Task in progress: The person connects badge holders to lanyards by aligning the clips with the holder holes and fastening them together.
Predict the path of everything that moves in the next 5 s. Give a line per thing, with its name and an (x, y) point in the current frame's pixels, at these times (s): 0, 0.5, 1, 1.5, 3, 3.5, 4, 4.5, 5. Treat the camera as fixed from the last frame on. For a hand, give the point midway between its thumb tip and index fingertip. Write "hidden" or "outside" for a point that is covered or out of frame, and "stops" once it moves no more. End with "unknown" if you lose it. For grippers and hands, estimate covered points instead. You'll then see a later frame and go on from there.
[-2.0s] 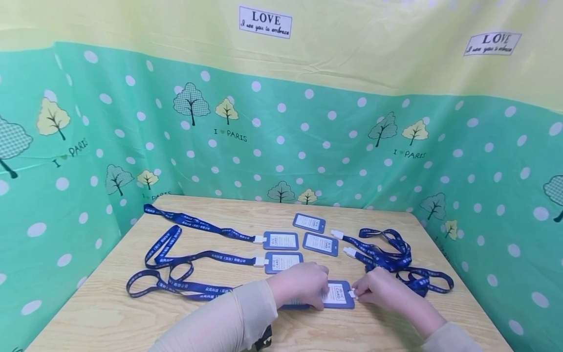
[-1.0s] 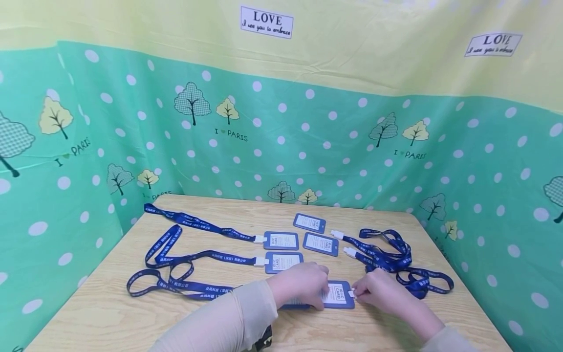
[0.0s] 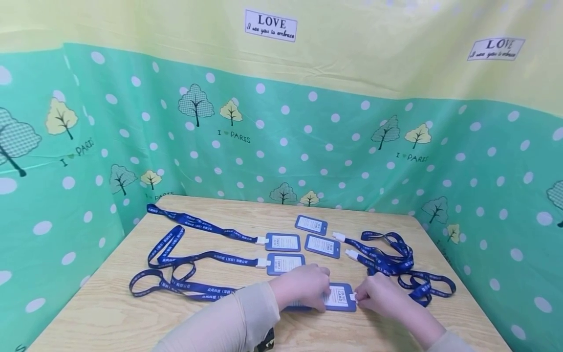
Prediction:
left hand: (326, 310) (326, 311) (330, 312) (339, 282) (330, 226) (326, 229) (324, 237) (320, 244) (319, 247)
right hand: (355, 307) (357, 311) (359, 311) (361, 276) (365, 225) (356, 230) (349, 240) (348, 251) (348, 256)

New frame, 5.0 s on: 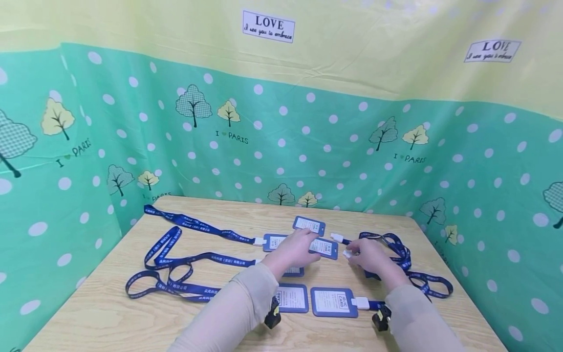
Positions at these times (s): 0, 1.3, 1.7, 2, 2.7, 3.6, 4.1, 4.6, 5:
blue lanyard with white clip: (372, 275) (369, 277) (372, 280) (374, 283) (378, 288) stops
left hand: (317, 247) (320, 252) (323, 256) (327, 261) (332, 275) (333, 268) (325, 252) (319, 261) (318, 265)
right hand: (346, 257) (347, 264) (348, 268) (348, 273) (354, 279) stops

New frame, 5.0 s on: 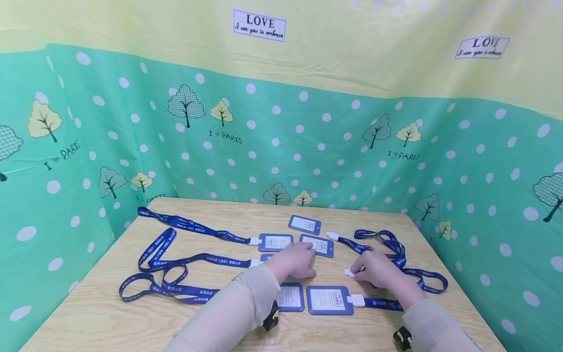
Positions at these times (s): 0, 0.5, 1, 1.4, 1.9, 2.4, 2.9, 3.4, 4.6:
blue badge holder: (317, 245) (321, 255) (322, 259) (323, 259) (322, 262) (322, 267) stops
blue lanyard with white clip: (374, 285) (374, 285) (374, 285) (375, 286) (374, 286) (374, 286) (375, 286) (374, 286) (346, 270)
left hand: (314, 264) (314, 267) (317, 268) (316, 266) (314, 269) (313, 274) (313, 278) stops

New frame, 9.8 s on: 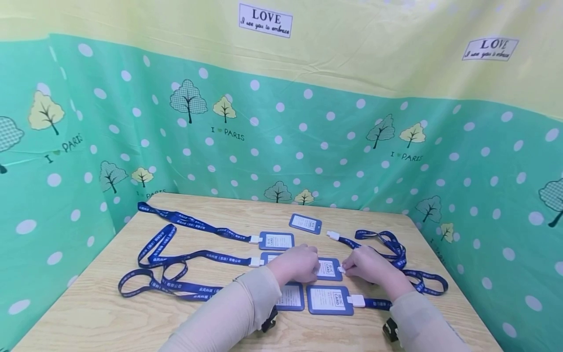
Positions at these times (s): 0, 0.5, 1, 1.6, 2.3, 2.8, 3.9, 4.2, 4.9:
blue lanyard with white clip: (342, 269) (342, 269) (340, 268) (338, 268) (342, 270) (370, 273) stops
left hand: (314, 282) (315, 282) (314, 282) (314, 282) (316, 279) (322, 268) (328, 221) (323, 214) (310, 208)

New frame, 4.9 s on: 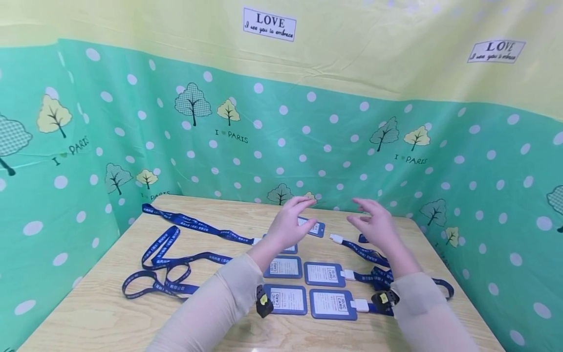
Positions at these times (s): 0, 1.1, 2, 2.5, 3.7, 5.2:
blue lanyard with white clip: (375, 256) (375, 256) (396, 250) (395, 250) (398, 251) (402, 251)
left hand: (313, 211) (306, 218) (302, 225) (303, 227) (320, 240) (314, 232)
right hand: (349, 208) (336, 226) (335, 241) (335, 244) (344, 255) (345, 260)

